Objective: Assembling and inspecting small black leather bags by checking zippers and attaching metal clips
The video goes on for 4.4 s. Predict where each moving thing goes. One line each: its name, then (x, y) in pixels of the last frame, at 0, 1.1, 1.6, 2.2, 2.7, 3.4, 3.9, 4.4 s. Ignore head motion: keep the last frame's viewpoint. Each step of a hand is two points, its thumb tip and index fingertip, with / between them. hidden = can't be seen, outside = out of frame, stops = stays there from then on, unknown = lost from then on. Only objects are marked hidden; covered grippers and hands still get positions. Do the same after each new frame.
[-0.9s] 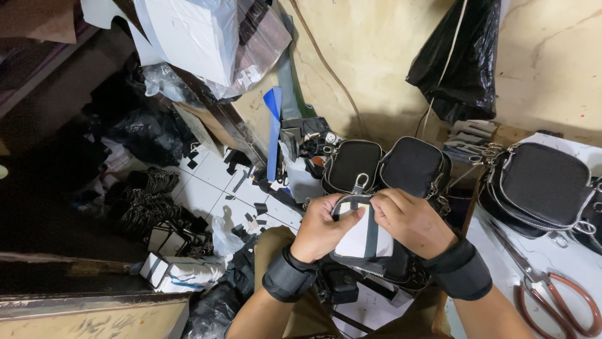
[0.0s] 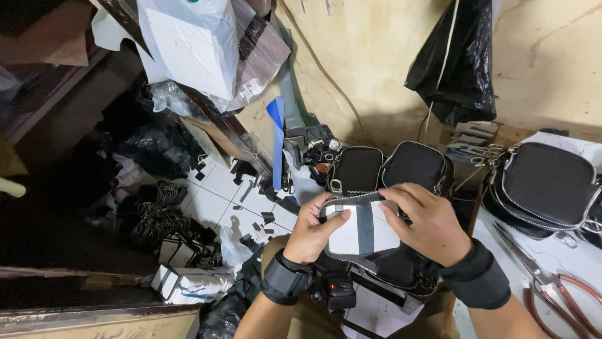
black zippered bag panel with white backing: (362, 229) (363, 236) (364, 217) (362, 231) (363, 233) (360, 245) stops
left hand: (351, 212)/(345, 203) (349, 217)/(346, 202) (346, 221)/(345, 211) (359, 215)/(352, 207) (358, 206)/(358, 200) (361, 211)/(363, 210) stops
right hand: (384, 205)/(381, 196) (385, 203)/(386, 206) (386, 212)/(379, 209) (381, 214)/(370, 210) (381, 210)/(370, 205) (371, 212)/(370, 215) (374, 211)/(369, 205) (373, 210)/(369, 209)

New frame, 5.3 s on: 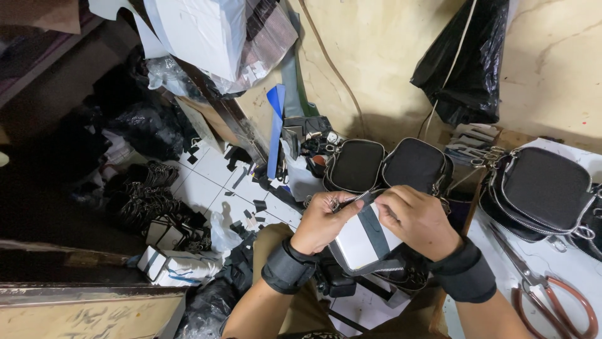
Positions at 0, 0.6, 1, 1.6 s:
black zippered bag panel with white backing: (366, 234) (368, 231) (365, 227) (361, 194)
left hand: (365, 199)/(367, 200) (363, 199)/(364, 201) (359, 198)/(360, 199) (347, 206)/(328, 176)
right hand: (382, 202)/(380, 205) (394, 199)/(392, 202) (396, 199)/(395, 199) (389, 201)/(390, 193)

